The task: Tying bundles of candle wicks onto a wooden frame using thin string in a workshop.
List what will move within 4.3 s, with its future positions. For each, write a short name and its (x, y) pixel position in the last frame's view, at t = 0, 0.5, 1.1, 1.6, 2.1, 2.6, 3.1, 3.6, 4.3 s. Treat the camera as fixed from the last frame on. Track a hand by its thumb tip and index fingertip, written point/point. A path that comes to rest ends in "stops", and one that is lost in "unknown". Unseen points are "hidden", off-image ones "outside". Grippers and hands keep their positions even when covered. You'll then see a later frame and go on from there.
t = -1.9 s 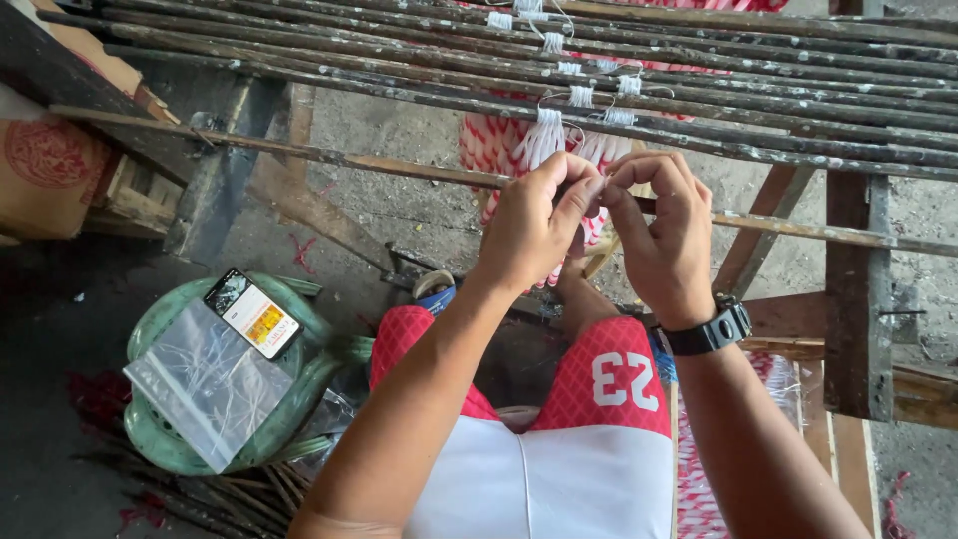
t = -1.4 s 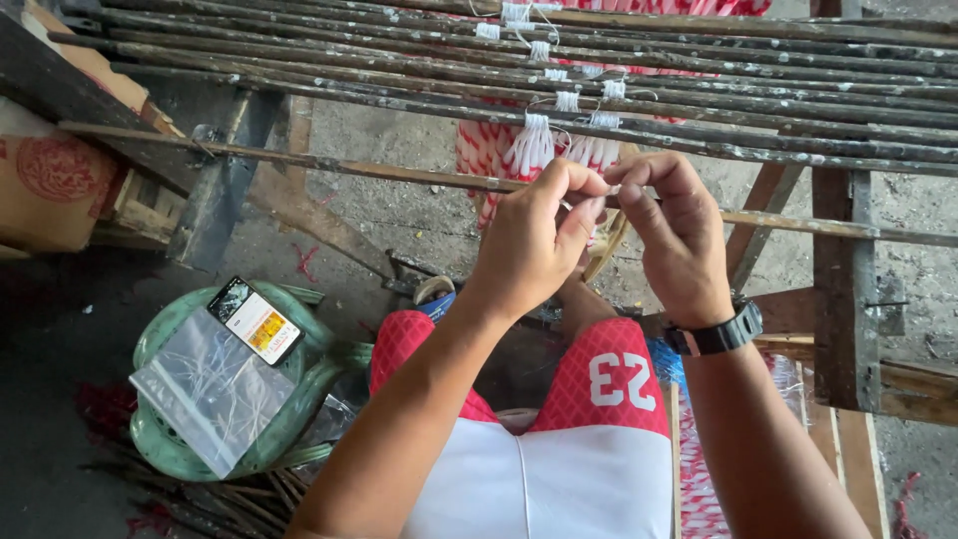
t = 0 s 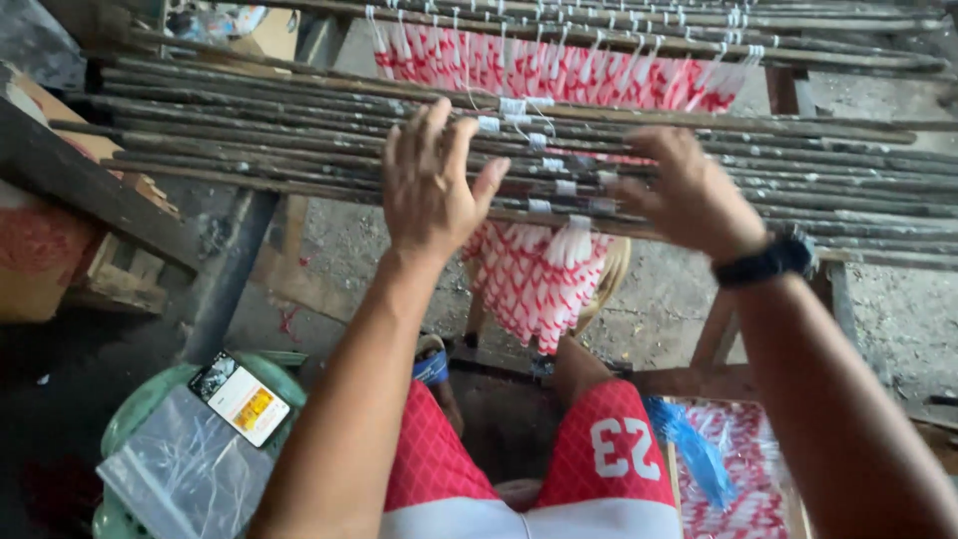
wooden rod with dark tip: hidden (568, 46) hidden hidden (532, 246) (494, 286) (472, 289) (504, 230) (488, 257)
bunch of red-and-white striped candles: (557, 75) (528, 72) outside (520, 153) (488, 358) (473, 332) (468, 343) (469, 314) (476, 319)
left hand: (502, 160)/(469, 122) (494, 160)/(467, 128) (495, 166)/(465, 134) (497, 296)/(486, 265) (387, 450)/(385, 429) (424, 453)/(425, 428) (337, 387)/(333, 361) (341, 309)/(292, 273) (347, 318)/(289, 282)
right hand: (612, 193)/(628, 133) (621, 82)/(629, 58) outside unknown

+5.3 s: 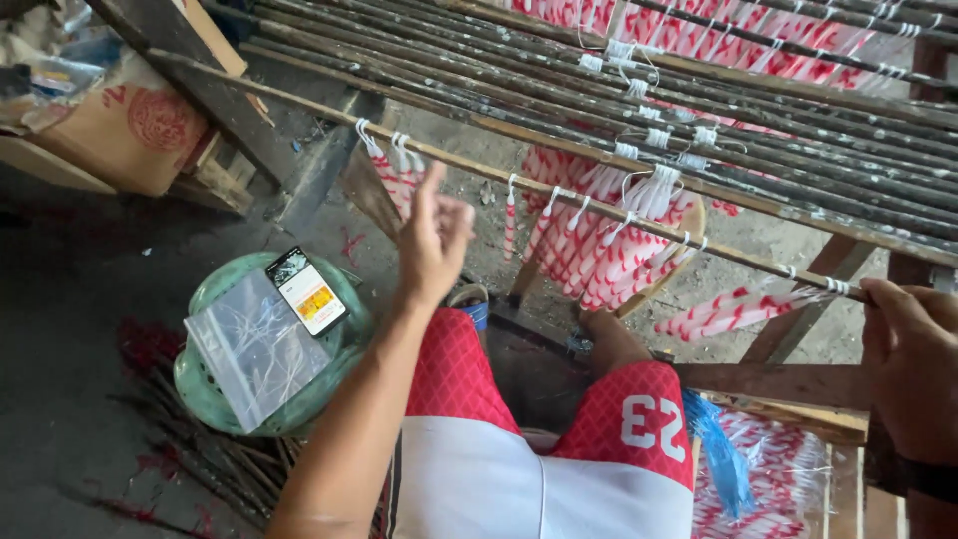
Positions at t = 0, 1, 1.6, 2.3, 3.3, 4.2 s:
wooden rod with dark tip: (554, 192) (597, 207) (600, 208) (590, 214) (590, 214) (591, 206)
bunch of red-and-white striped candles: (539, 232) (598, 250) (591, 254) (546, 249) (568, 257) (592, 249)
left hand: (462, 204)/(443, 166) (692, 328)/(708, 264) (574, 273)/(574, 247) (373, 203)/(357, 174) (483, 194)/(484, 167) (614, 257)/(593, 215)
right hand: (873, 300)/(869, 280) (877, 297)/(879, 289) (896, 308)/(902, 287) (790, 343)/(818, 326) (789, 304)/(766, 300) (693, 252)/(695, 236)

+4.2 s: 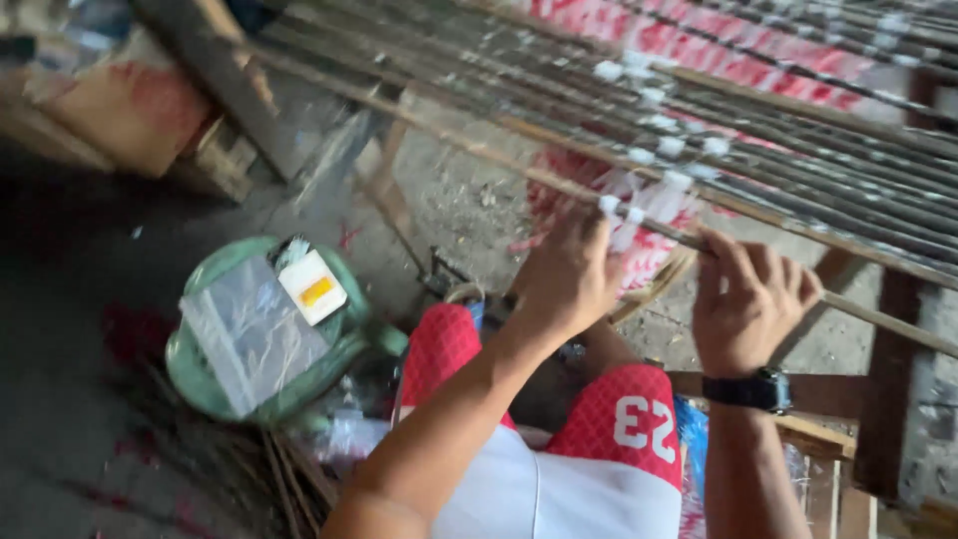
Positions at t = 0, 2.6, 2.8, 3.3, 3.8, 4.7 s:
bunch of red-and-white striped candles: (599, 247) (626, 271) stops
short thin white string: hidden (237, 329) (378, 334) (519, 338) (597, 328) (632, 167)
left hand: (625, 253)/(607, 210) (235, 317)/(232, 324) (370, 317)/(366, 339) (515, 320)/(509, 340) (591, 342)/(605, 322) (615, 173)/(612, 169)
right hand: (703, 250)/(704, 235) (634, 393)/(621, 368) (503, 353)/(498, 322) (530, 358)/(526, 355) (609, 339)/(616, 357) (765, 254)/(769, 239)

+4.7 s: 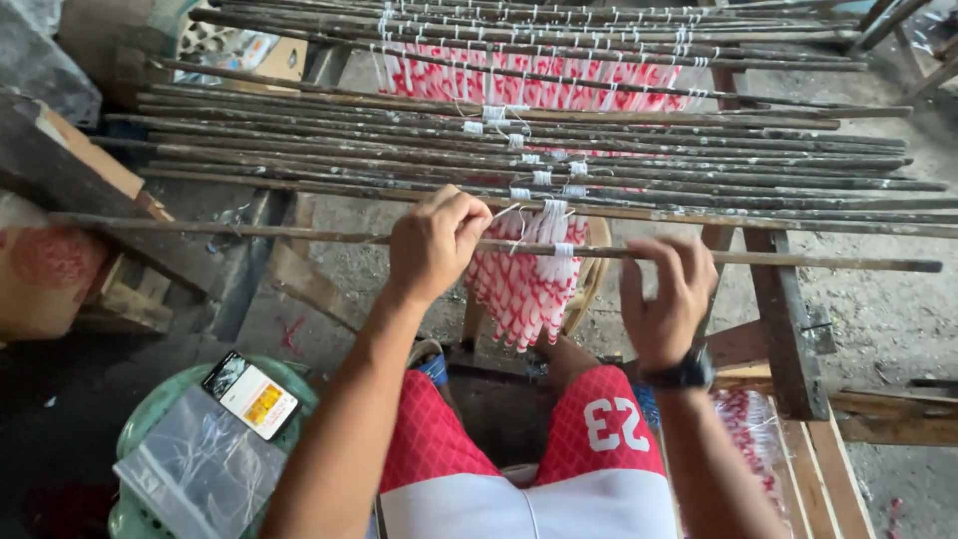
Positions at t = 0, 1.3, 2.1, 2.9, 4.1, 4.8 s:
wooden rod with dark tip: (506, 246) (470, 259) (486, 259) (489, 258) (504, 257) (539, 258)
bunch of red-and-white striped candles: (546, 299) (539, 329) (564, 318) (564, 318) (555, 307) (565, 327)
short thin white string: (497, 214) (469, 197) (541, 278) (544, 277) hidden (612, 252)
left hand: (485, 223)/(480, 221) (451, 204)/(456, 217) (540, 293)/(536, 287) (539, 294)/(539, 284) (530, 306)/(524, 299) (607, 261)/(591, 259)
right hand: (630, 257)/(628, 244) (553, 270)/(555, 285) (569, 272)/(575, 272) (572, 264)/(577, 268) (596, 252)/(599, 246) (609, 251)/(623, 257)

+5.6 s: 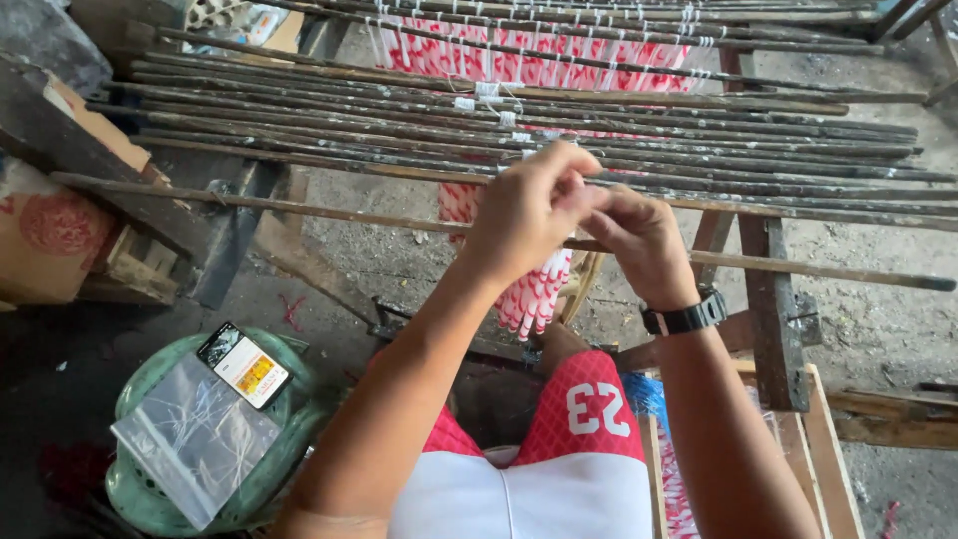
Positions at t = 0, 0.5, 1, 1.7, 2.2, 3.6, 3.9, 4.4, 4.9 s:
bunch of red-and-white striped candles: (539, 292) (553, 289) (558, 294) (566, 285) (546, 279) (555, 280) (550, 283) stops
short thin white string: (587, 192) (598, 192) (605, 191) (578, 236) (560, 269) (584, 242) stops
left hand: (603, 193)/(594, 173) (595, 216)/(591, 211) (612, 205)/(598, 189) (585, 225)/(583, 229) (563, 288)/(561, 299) (582, 237)/(579, 241) (578, 235)/(578, 249) stops
right hand: (575, 207)/(574, 215) (622, 190)/(606, 187) (630, 188)/(613, 183) (633, 241)/(606, 243) (565, 263)/(563, 267) (605, 234)/(601, 237) (586, 237)/(589, 233) (582, 253)/(586, 246) (589, 246)/(590, 245)

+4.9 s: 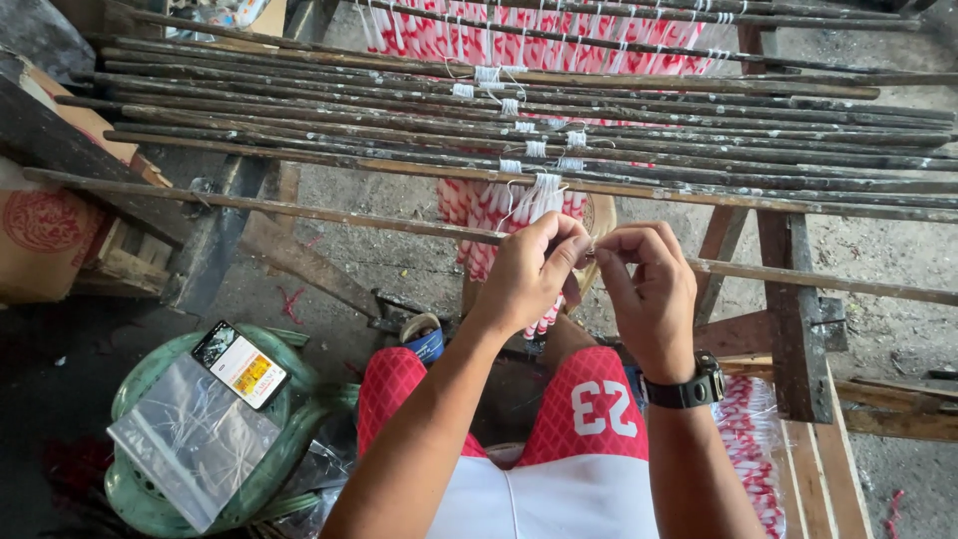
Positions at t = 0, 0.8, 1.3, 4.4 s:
bunch of red-and-white striped candles: (557, 296) (538, 293) (526, 291) (526, 291)
row of red-and-white striped candles: (539, 42) (539, 42) (539, 42) (473, 314)
short thin white string: (591, 247) (621, 260) hidden hidden
left hand: (585, 235)/(589, 252) (606, 267)/(621, 257) (602, 214)/(607, 217) (422, 254)/(414, 239)
right hand: (603, 251)/(603, 250) (622, 260)/(619, 269) (644, 195)/(643, 179) (740, 390)/(743, 355)

